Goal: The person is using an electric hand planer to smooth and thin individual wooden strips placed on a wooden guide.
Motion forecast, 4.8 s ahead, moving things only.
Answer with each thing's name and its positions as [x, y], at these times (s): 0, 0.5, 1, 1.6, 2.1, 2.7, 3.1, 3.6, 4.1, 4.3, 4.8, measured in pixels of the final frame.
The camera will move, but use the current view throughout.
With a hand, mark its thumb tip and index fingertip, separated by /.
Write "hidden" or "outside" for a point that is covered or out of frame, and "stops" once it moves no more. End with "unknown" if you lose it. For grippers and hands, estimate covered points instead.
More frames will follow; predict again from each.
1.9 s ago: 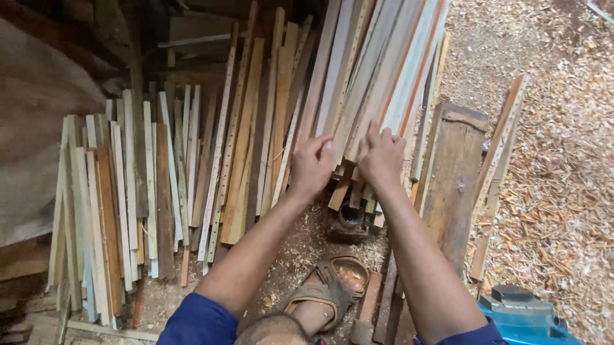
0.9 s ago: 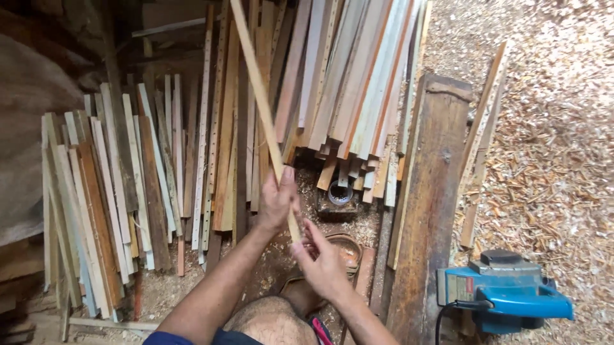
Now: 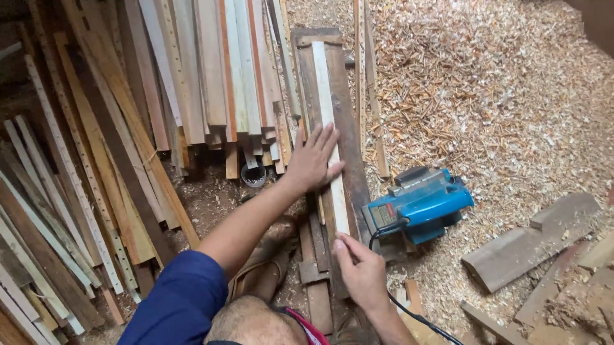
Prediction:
blue electric hand planer: [418, 207] [416, 192] [388, 239] [354, 207] [368, 264] [338, 116] [316, 22] [381, 141] [415, 227] [416, 237] [371, 246]
pale wooden strip with orange streak: [330, 139] [330, 127] [328, 135] [327, 129] [331, 139] [327, 132] [327, 132] [320, 136] [460, 132] [358, 182] [325, 127]
left hand: [344, 161]/[335, 129] [335, 130]/[331, 111] [331, 130]/[329, 110] [310, 126]/[331, 111] [309, 120]/[335, 110] [283, 100]/[291, 80] [285, 117]/[285, 111] [327, 123]/[308, 102] [399, 144]/[417, 145] [364, 184]/[373, 182] [303, 98]/[326, 75]
right hand: [338, 249]/[340, 234] [483, 172]/[448, 171] [414, 241]/[392, 247] [368, 198]/[353, 205] [389, 284]/[375, 289] [355, 88]/[342, 114] outside [405, 102]/[387, 121] [454, 199]/[427, 210] [449, 213]/[424, 224] [392, 255]/[377, 263]

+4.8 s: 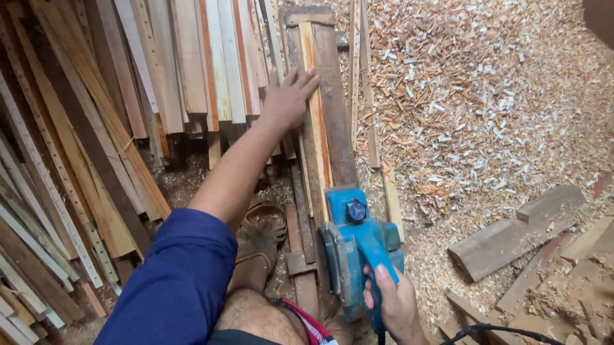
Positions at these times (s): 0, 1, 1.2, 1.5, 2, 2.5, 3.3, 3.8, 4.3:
blue electric hand planer: [360, 254] [355, 277] [346, 256] [328, 190] [305, 42] [370, 117] [406, 197] stops
pale wooden strip with orange streak: [317, 129] [320, 126] [320, 122] [316, 111] [313, 115] [310, 125] [271, 138] outside [106, 14]
left hand: [294, 98]/[319, 74] [296, 96]/[319, 73] [292, 94]/[317, 69] [288, 70]/[306, 43] [245, 49]/[241, 19] [311, 133]/[299, 148] [283, 178]/[277, 160] [141, 62]/[107, 28] [101, 100]/[114, 107]
right hand: [380, 270]/[365, 275] [376, 308]/[362, 309] [365, 282]/[354, 290] [344, 190]/[335, 207] outside/[309, 23] [421, 65]/[388, 88] [283, 240]/[312, 199] [113, 104]/[118, 69] [130, 107]/[136, 68]

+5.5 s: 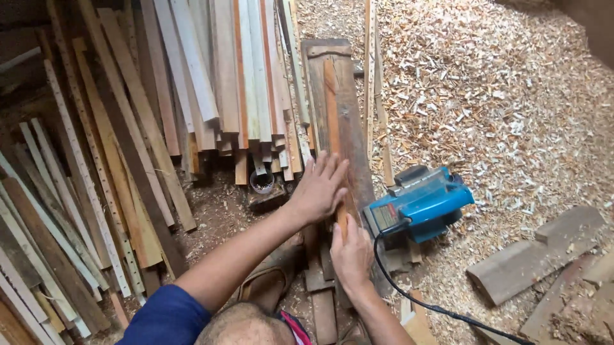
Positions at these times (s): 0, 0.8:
blue electric hand planer: [419, 204] [416, 186]
left hand: [343, 188]/[343, 160] [350, 135]/[343, 111]
right hand: [339, 230]/[349, 215] [476, 173]/[454, 175]

